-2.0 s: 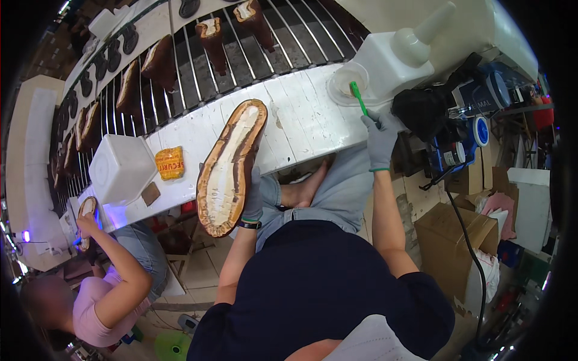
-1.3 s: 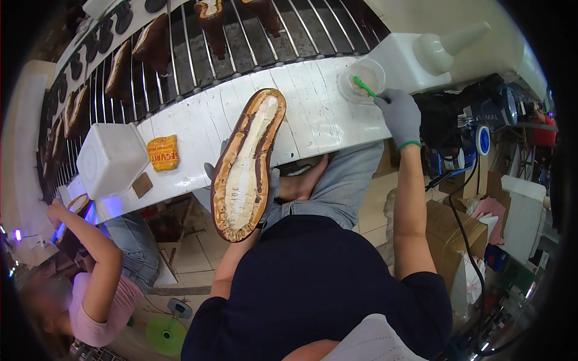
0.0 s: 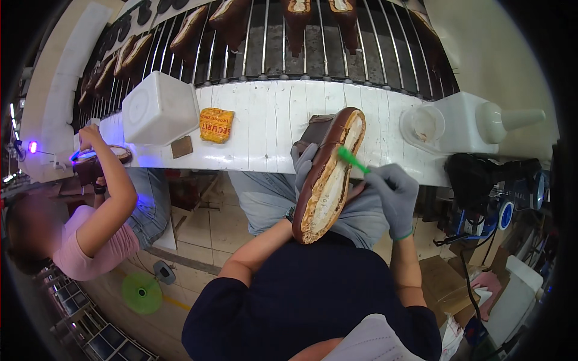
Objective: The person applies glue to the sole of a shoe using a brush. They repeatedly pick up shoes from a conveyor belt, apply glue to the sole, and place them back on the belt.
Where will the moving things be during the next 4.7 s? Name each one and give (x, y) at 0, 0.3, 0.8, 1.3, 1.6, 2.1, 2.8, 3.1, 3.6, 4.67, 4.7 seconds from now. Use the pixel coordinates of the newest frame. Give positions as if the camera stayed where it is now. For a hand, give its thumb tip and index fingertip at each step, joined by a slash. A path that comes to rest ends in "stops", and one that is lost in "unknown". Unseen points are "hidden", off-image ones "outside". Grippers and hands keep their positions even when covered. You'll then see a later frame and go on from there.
brown leather ankle boot: (327, 171) (329, 172) (333, 172) (331, 170) (331, 170) (330, 172) (332, 167) (334, 163) (341, 140) (310, 155) (311, 155)
green glue brush: (356, 162) (347, 187) (370, 134) (371, 126) (354, 170) (364, 150) (347, 192) (350, 186) (353, 155) (429, 143) (431, 139)
left hand: (349, 187)/(323, 147) (350, 189)/(326, 149) (354, 187)/(331, 150) (356, 189)/(338, 156) (346, 186)/(327, 151) (360, 185)/(331, 149) (357, 195)/(344, 139) (332, 197)/(344, 139) (329, 181)/(347, 134) (323, 145)/(324, 127) (323, 147)/(324, 128)
right hand: (370, 178)/(370, 175) (362, 196)/(365, 190) (382, 149)/(385, 153) (382, 143)/(385, 147) (368, 185)/(369, 180) (379, 171)/(380, 167) (366, 203)/(373, 191) (385, 190)/(387, 180) (389, 165)/(396, 155) (435, 148)/(425, 145) (436, 147)/(426, 143)

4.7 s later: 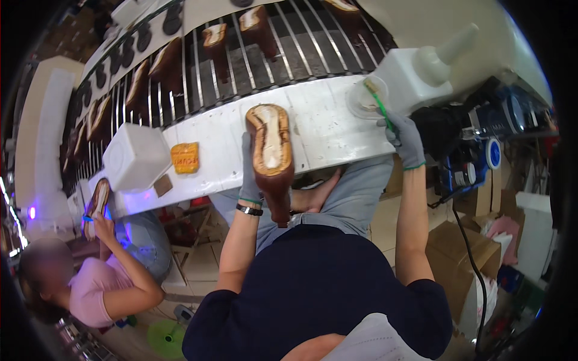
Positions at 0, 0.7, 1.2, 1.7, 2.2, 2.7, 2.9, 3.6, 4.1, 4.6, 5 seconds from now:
brown leather ankle boot: (272, 159) (278, 158) (279, 158) (281, 149) (285, 149) (282, 151) (278, 153) (260, 144) (264, 143) (275, 161) (284, 185)
green glue brush: (381, 106) (315, 157) (290, 103) (285, 63) (303, 83) (296, 99) (305, 124) (301, 166) (306, 158) (315, 174) (310, 167)
left hand: (281, 148)/(276, 132) (248, 131)/(260, 120) (266, 144)/(261, 120) (286, 153)/(256, 110) (286, 157)/(263, 111) (274, 145)/(271, 114) (263, 140)/(267, 113) (237, 129)/(242, 108) (242, 122)/(247, 109) (254, 125)/(270, 123) (294, 152)/(301, 134)
right hand: (388, 112)/(378, 113) (340, 157)/(326, 144) (317, 113)/(308, 100) (309, 75)/(304, 66) (329, 81)/(315, 72) (329, 98)/(317, 88) (333, 116)/(322, 106) (326, 157)/(319, 147) (329, 153)/(321, 146) (336, 166)/(325, 156) (328, 158)/(315, 147)

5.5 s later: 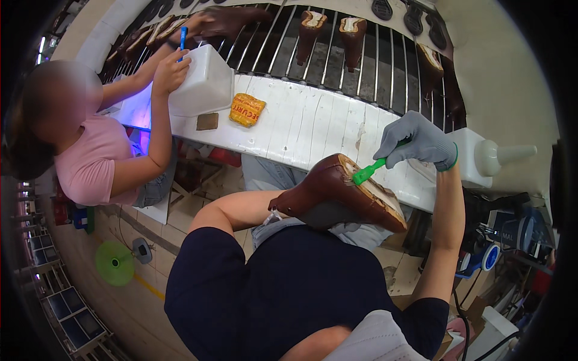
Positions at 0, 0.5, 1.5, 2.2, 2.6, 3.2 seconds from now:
brown leather ankle boot: (339, 194) (341, 186) (326, 155) (329, 153) (320, 146) (299, 123)
green glue brush: (370, 170) (370, 168) (358, 135) (323, 192) (322, 183) (418, 178)
left hand: (370, 215)/(389, 196) (373, 201)/(386, 178) (331, 160)/(322, 139) (335, 160)/(324, 136) (330, 162)/(323, 135) (298, 128)/(287, 114)
right hand: (388, 169)/(381, 156) (391, 169)/(383, 155) (367, 153)/(365, 148) (348, 200)/(344, 189) (349, 201)/(345, 188) (361, 192)/(377, 172)

